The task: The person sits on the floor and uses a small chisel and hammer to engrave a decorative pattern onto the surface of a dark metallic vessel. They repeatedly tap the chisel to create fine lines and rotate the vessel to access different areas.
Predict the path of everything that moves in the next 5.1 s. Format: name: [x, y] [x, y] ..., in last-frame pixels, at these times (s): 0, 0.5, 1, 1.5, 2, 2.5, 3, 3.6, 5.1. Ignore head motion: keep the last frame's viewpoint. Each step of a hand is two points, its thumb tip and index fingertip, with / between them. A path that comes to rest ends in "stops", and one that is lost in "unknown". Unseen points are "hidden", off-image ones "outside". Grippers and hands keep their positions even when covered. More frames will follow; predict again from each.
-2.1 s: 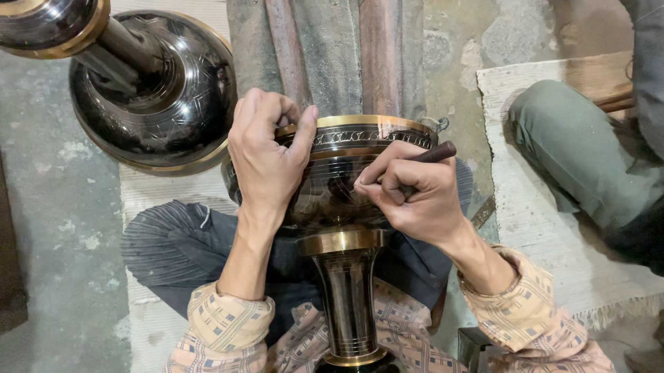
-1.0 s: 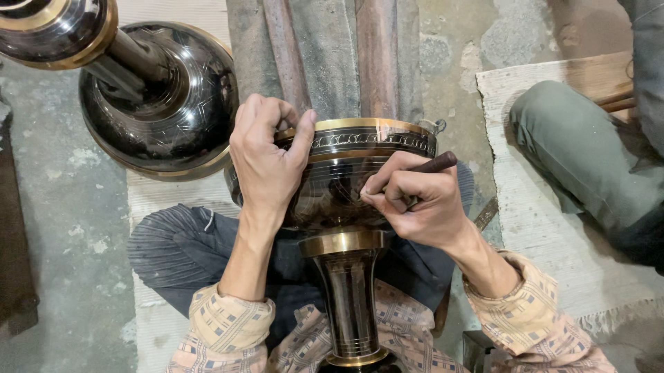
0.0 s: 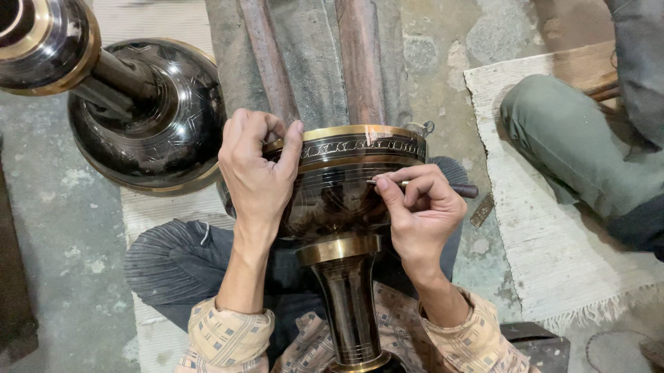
small engraving chisel with dark handle: [426, 188] [425, 190] [423, 197] [418, 204] [411, 216] [406, 221] [403, 263] hidden [390, 164]
left hand: [298, 125]/[279, 136] [298, 127]/[277, 137] [299, 127]/[278, 137] [297, 127]/[278, 137] [296, 126]/[277, 139] [296, 126]/[277, 138] [296, 125]/[273, 136] [277, 130]/[266, 150] [317, 121]/[291, 128]
right hand: [384, 177]/[405, 204] [385, 179]/[406, 207] [382, 187]/[406, 217] [377, 195]/[400, 226] [368, 204]/[390, 236] [363, 208]/[385, 239] [379, 259]/[383, 269] [362, 294]/[348, 319] [339, 182]/[340, 169]

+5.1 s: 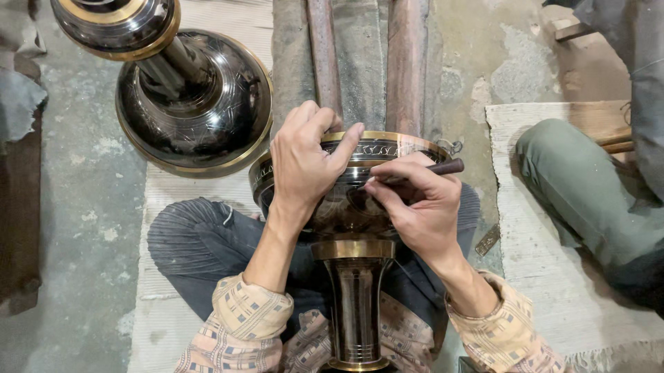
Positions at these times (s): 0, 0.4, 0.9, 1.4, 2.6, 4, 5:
small engraving chisel with dark handle: [420, 173] [418, 176] [421, 179] [419, 176] [424, 177] [428, 191] [454, 195]
right hand: [370, 183]/[375, 171] [371, 181]/[376, 177] [371, 179]/[383, 190] [370, 182]/[385, 192] [379, 197]/[390, 207] [387, 208]/[397, 218] [418, 189]/[438, 203]

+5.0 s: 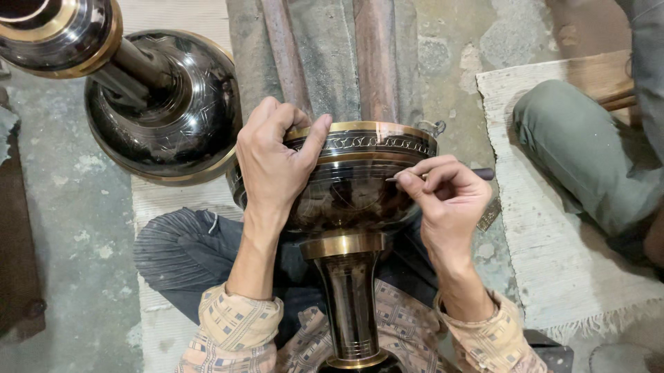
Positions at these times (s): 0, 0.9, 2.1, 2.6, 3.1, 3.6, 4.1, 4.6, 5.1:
small engraving chisel with dark handle: [441, 176] [436, 186] [430, 201] [425, 210] [412, 223] [413, 210] [399, 162] stops
right hand: [402, 173]/[424, 187] [395, 179]/[408, 195] [389, 190]/[401, 208] [382, 200]/[397, 218] [371, 210]/[384, 232] [369, 203]/[385, 223] [346, 174]/[362, 183] stops

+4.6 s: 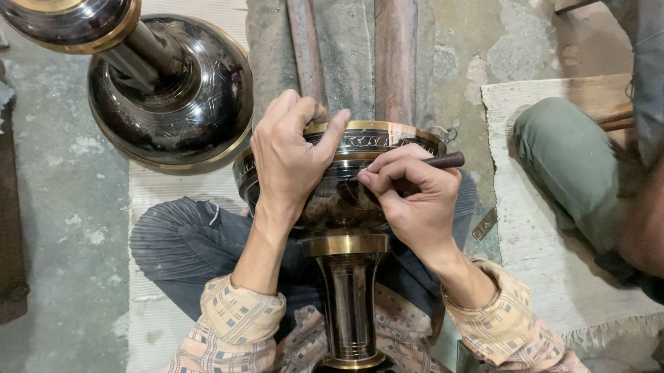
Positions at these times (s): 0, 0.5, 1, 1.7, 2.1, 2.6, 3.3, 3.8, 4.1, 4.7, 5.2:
small engraving chisel with dark handle: [419, 167] [419, 162] [419, 159] [420, 161] [421, 162] [424, 167] [424, 173] [443, 180] [442, 190] [440, 194] [436, 200]
right hand: [364, 172]/[378, 182] [364, 173]/[379, 185] [365, 175]/[381, 187] [370, 185]/[386, 196] [374, 186]/[387, 197] [376, 190]/[392, 203] [376, 193]/[390, 206] [400, 177]/[417, 193] [403, 181]/[414, 199] [400, 184]/[412, 202] [397, 188]/[408, 207]

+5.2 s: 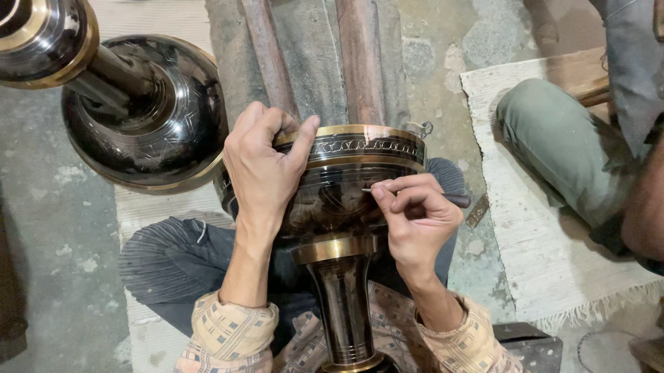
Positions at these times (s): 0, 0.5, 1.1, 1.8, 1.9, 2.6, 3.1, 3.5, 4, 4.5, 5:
small engraving chisel with dark handle: [419, 196] [417, 202] [410, 210] [402, 220] [402, 220] [434, 340] [428, 303] [405, 307] [388, 309] [378, 311] [431, 211]
left hand: [314, 121]/[287, 134] [314, 121]/[287, 135] [312, 121]/[285, 134] [310, 120]/[285, 133] [310, 120]/[285, 133] [311, 120]/[286, 133] [310, 120]/[286, 132] [314, 122]/[288, 135] [287, 126]/[274, 140] [218, 143]/[219, 163] [304, 123]/[277, 134]
right hand: [379, 187]/[391, 206] [376, 192]/[389, 211] [370, 200]/[382, 219] [359, 209]/[373, 230] [358, 209]/[373, 230] outside outside [359, 315]/[356, 311] [352, 324]/[343, 316] [358, 344]/[354, 324] [387, 232]/[388, 201]

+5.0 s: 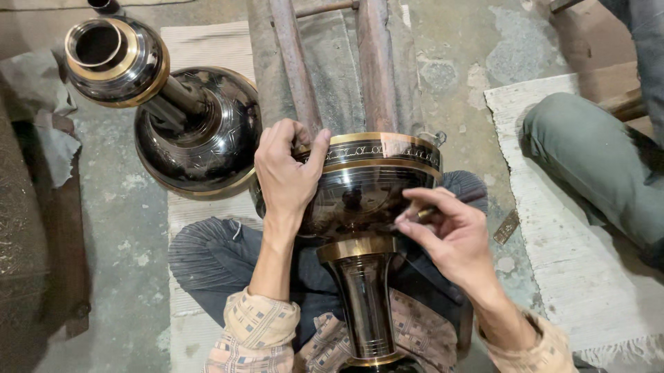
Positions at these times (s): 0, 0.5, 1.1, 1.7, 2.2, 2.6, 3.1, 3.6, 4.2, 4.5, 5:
small engraving chisel with dark handle: [441, 208] [395, 163] [395, 167] [393, 164] [395, 162] [397, 164] [395, 168] [399, 171] [403, 177] [405, 180] [440, 173]
right hand: [400, 228]/[400, 199] [350, 176]/[351, 174] [352, 181]/[358, 190] [356, 184]/[362, 193] [365, 189]/[366, 196] [367, 192]/[370, 200] [369, 195]/[373, 203] [377, 200]/[378, 207] [377, 200]/[381, 209] [384, 206]/[386, 212] [400, 179]/[415, 189]

